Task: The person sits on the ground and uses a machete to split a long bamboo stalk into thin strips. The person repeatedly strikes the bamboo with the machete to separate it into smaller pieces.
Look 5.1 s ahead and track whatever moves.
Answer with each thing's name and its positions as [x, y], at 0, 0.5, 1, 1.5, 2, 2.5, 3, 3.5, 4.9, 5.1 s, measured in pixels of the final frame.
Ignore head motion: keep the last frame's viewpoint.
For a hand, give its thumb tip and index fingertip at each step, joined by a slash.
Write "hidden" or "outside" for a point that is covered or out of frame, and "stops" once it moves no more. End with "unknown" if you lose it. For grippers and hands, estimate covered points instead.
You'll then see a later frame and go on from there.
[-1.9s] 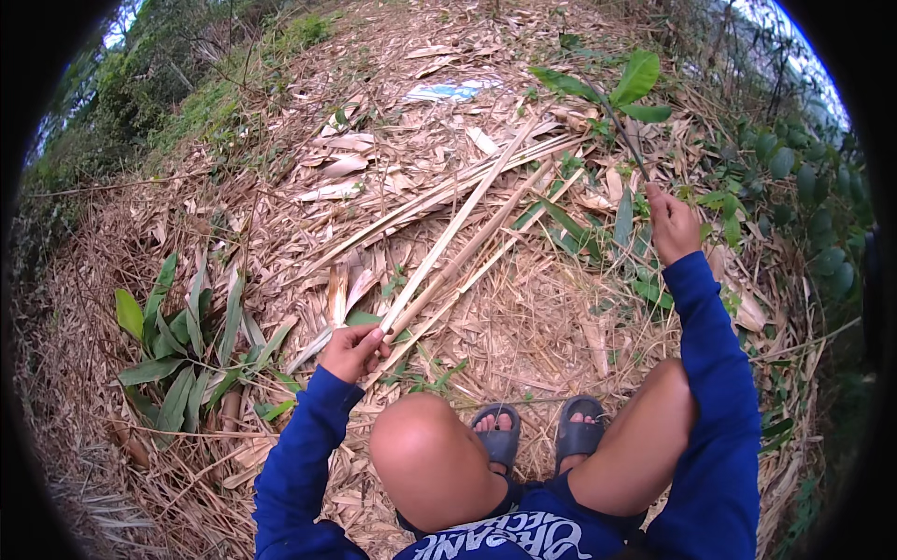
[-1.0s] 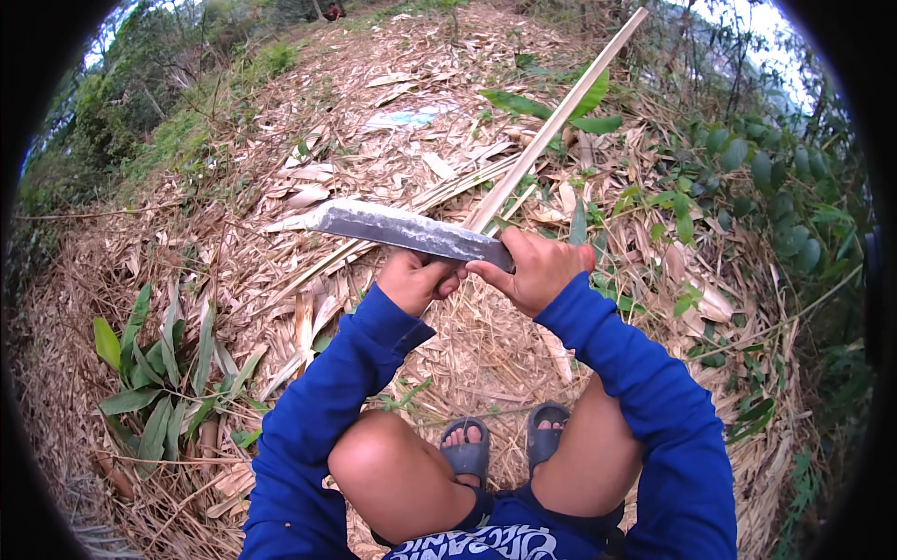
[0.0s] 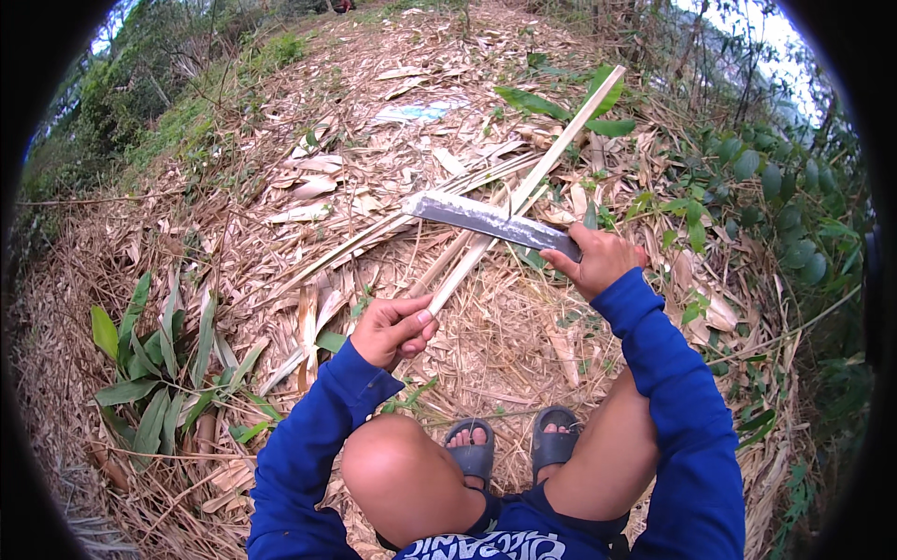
machete with reddish wooden handle: [516, 230] [584, 202] [636, 177] [673, 168] [687, 196] [696, 206] [697, 217] [702, 226] [744, 162] [573, 230]
long pale bamboo strip: [519, 197] [483, 267] [428, 277] [505, 270] [519, 280] [543, 280] [512, 281] [509, 265] [552, 129] [460, 234]
left hand: [427, 316]/[444, 302] [357, 405]/[373, 397] [323, 419]/[333, 407] [354, 421]/[362, 411] [366, 431]/[374, 420] [375, 436]/[380, 426] [352, 405]/[355, 396] [350, 383]/[351, 376] [467, 146]/[484, 181] [486, 280]/[485, 291]
right hand: [544, 255]/[575, 243] [604, 226]/[626, 240] [643, 201]/[640, 240] [630, 185]/[626, 186] [648, 193]/[647, 194] [651, 199]/[656, 193] [659, 211]/[663, 199] [658, 215]/[662, 211] [676, 120]/[683, 113] [505, 248]/[517, 242]

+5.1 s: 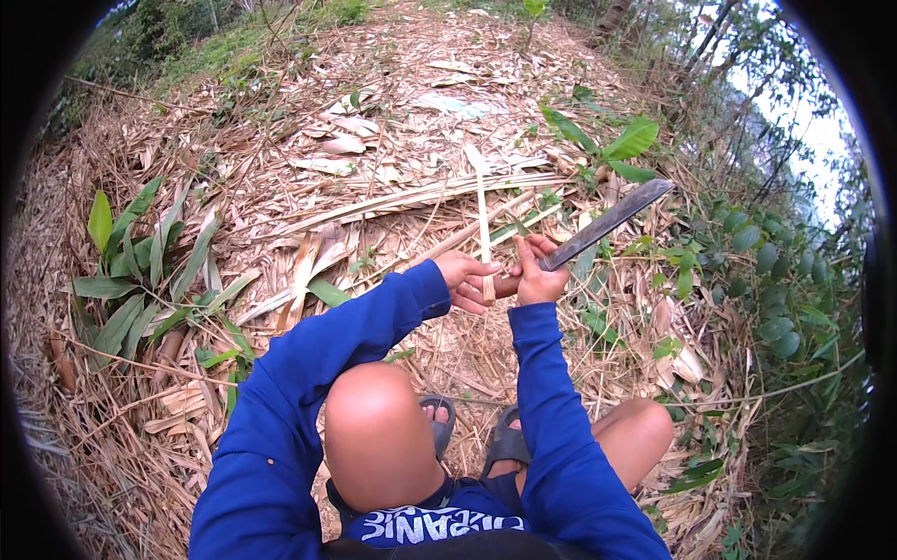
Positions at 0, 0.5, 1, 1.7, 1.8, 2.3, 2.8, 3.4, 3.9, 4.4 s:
machete with reddish wooden handle: [582, 241] [468, 287] [425, 288] [417, 305] [426, 300] [543, 257] [559, 267] [607, 267] [451, 303] [413, 305]
long pale bamboo strip: [482, 217] [446, 229] [444, 240] [453, 238] [463, 234] [511, 278] [508, 289] [462, 243] [494, 240] [431, 210]
left hand: [495, 262]/[489, 274] [425, 281]/[436, 284] [427, 309]/[438, 307] [416, 315]/[420, 325] [423, 312]/[427, 320] [405, 365]/[404, 376] [376, 368]/[374, 376] [396, 340]/[399, 329] [417, 328]/[438, 332] [385, 301]/[389, 310]
right hand: [519, 240]/[530, 238] [466, 312]/[468, 299] [457, 321]/[456, 314] [454, 324]/[456, 318] [461, 318]/[463, 312] [558, 289]/[563, 290] [579, 293]/[585, 293] [605, 284]/[607, 288] [464, 334]/[484, 341] [436, 330]/[463, 342]

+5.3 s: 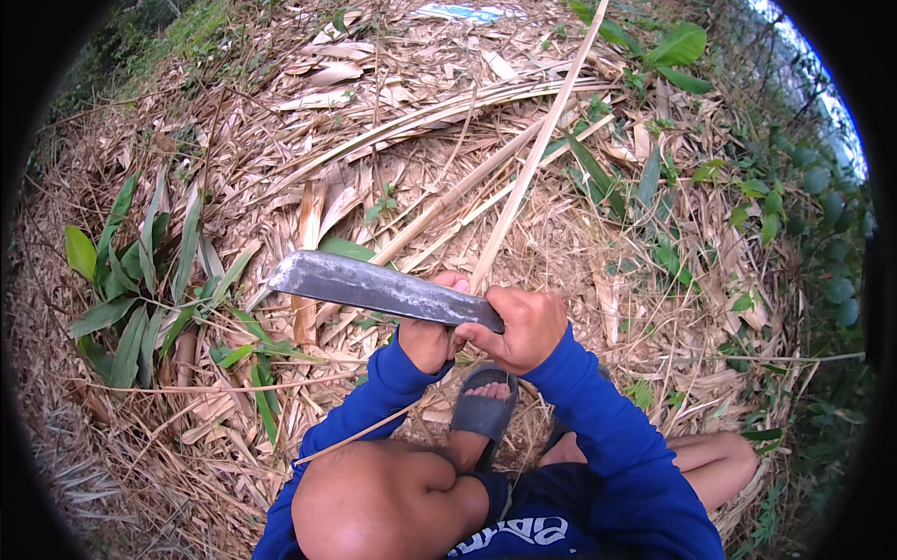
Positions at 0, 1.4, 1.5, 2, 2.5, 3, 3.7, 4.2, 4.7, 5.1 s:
machete with reddish wooden handle: [413, 298] [548, 197] [568, 193] [619, 190] [612, 196] [712, 227] [846, 192] [640, 201] [473, 305] [486, 304]
long pale bamboo strip: [535, 154] [547, 216] [548, 216] [536, 250] [504, 279] [439, 231] [531, 176] [551, 160] [591, 169] [606, 180]
left hand: [459, 286]/[469, 287] [452, 316]/[457, 340] [435, 325]/[438, 349] [375, 370]/[376, 394] [336, 402]/[339, 422] [301, 408]/[320, 413] [453, 304]/[467, 317] [497, 301]/[502, 298] [496, 330]/[497, 333] [492, 340]/[496, 343]
right hand: [454, 334]/[501, 315] [573, 230]/[605, 241] [590, 221]/[617, 234] [637, 208]/[660, 219] [640, 216]/[664, 229] [722, 240]/[741, 260] [835, 208]/[849, 232] [675, 254]/[692, 268] [503, 332]/[547, 325] [516, 329]/[563, 314]

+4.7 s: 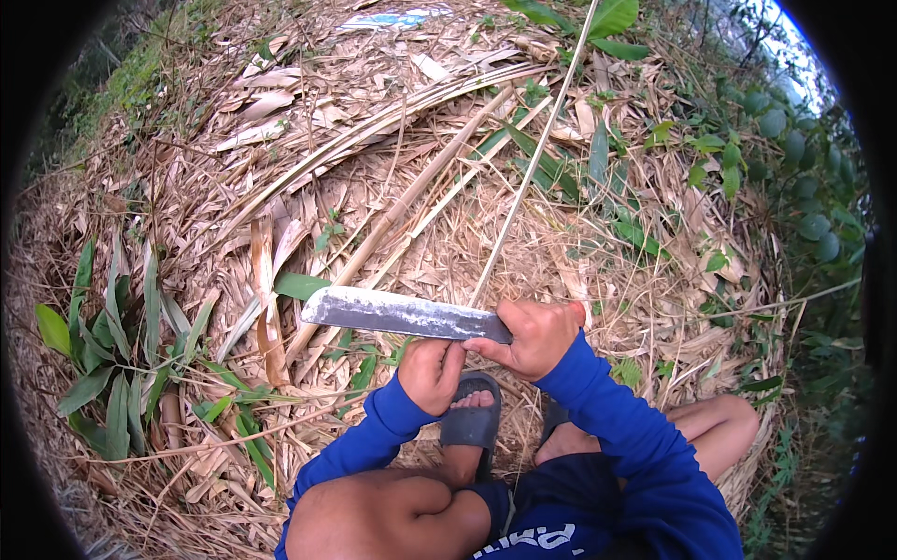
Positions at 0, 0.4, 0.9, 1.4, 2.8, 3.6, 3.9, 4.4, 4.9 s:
machete with reddish wooden handle: [435, 321] [448, 317] [546, 197] [609, 172] [516, 226] [495, 275] [505, 258] [661, 134] [655, 175]
long pale bamboo strip: [535, 157] [553, 166] [514, 237] [510, 249] [552, 191] [570, 234] [573, 224] [523, 238] [562, 257]
left hand: [463, 342]/[465, 344] [461, 353]/[465, 355] [385, 445]/[386, 445] [403, 445]/[405, 438] [438, 380]/[442, 357] [415, 411]/[422, 398] [411, 420]/[420, 411] [381, 451]/[383, 442] [377, 437]/[375, 421]
right hand: [470, 343]/[516, 327] [483, 338]/[530, 313] [570, 231]/[598, 247] [625, 209]/[631, 231] [546, 261]/[584, 257] [525, 300]/[561, 298] [535, 290]/[577, 281] [674, 176]/[681, 206] [641, 192]/[612, 202]

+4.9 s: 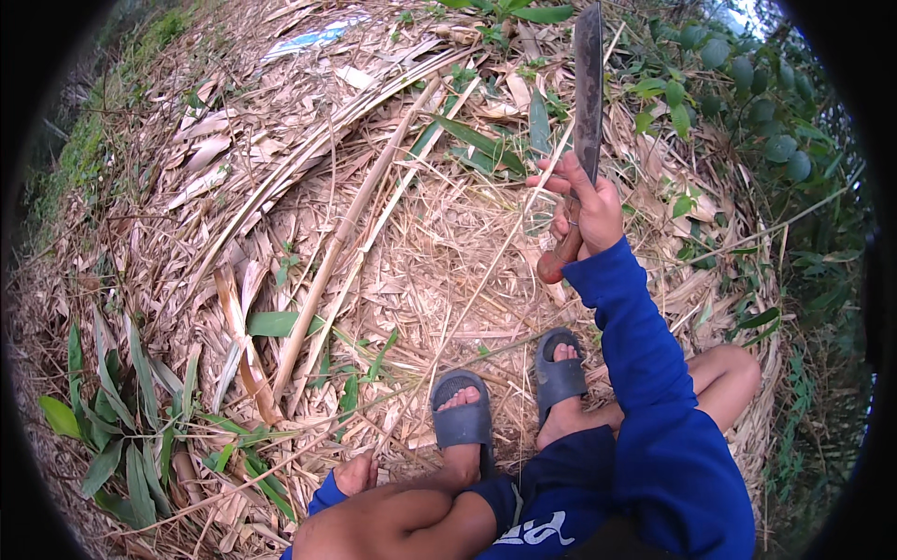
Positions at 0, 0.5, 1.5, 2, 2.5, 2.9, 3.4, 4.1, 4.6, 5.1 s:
machete with reddish wooden handle: [587, 133] [586, 155] [566, 179] [430, 283] [410, 320] [436, 294] [562, 182] [472, 272] [512, 217] [489, 243]
long pale bamboo strip: [507, 241] [483, 270] [528, 204] [472, 188] [490, 193] [489, 214] [492, 251] [480, 259] [468, 283] [463, 275]
left hand: [372, 456]/[366, 441] [351, 456]/[341, 438] [416, 352]/[414, 335] [419, 334]/[432, 343] [423, 345]/[421, 343] [421, 349]/[415, 365] [396, 401]/[392, 416] [381, 428]/[380, 442] [359, 454]/[355, 463] [359, 447]/[356, 455]
right hand: [575, 154]/[549, 172] [526, 179]/[541, 180] [511, 186]/[515, 190] [480, 320]/[494, 292] [440, 341]/[477, 319] [469, 307]/[507, 285] [580, 212]/[606, 227] [507, 292]/[543, 285] [548, 235]/[577, 239] [532, 271]/[560, 271]

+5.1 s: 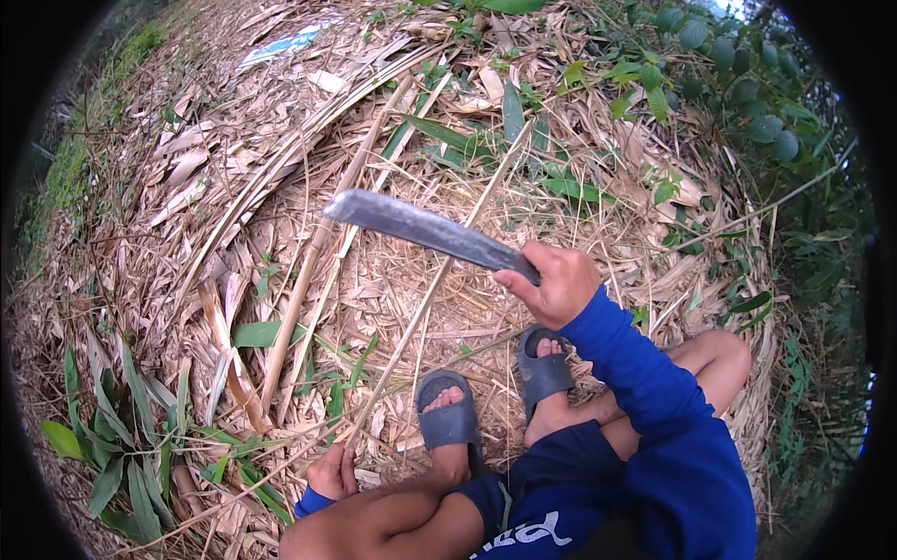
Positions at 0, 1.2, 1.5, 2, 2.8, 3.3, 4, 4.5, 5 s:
machete with reddish wooden handle: [460, 242] [604, 116] [531, 194] [386, 372] [446, 265] [449, 275] [550, 197] [402, 377] [486, 214]
long pale bamboo strip: [442, 274] [376, 301] [429, 252] [464, 208] [455, 235] [440, 254] [429, 276] [473, 215] [469, 258]
left hand: [347, 452]/[345, 460] [308, 483]/[310, 494] [359, 413]/[359, 408] [400, 360]/[407, 341] [382, 386]/[400, 386] [372, 400]/[391, 400] [364, 440]/[372, 433] [389, 396]/[397, 407] [382, 422]/[391, 411]
right hand: [504, 269]/[536, 267] [623, 147]/[640, 175] [557, 241]/[572, 263] [422, 388]/[452, 351] [480, 281]/[516, 250] [481, 288]/[515, 257] [575, 237]/[583, 260] [433, 390]/[464, 357] [503, 262]/[535, 273]

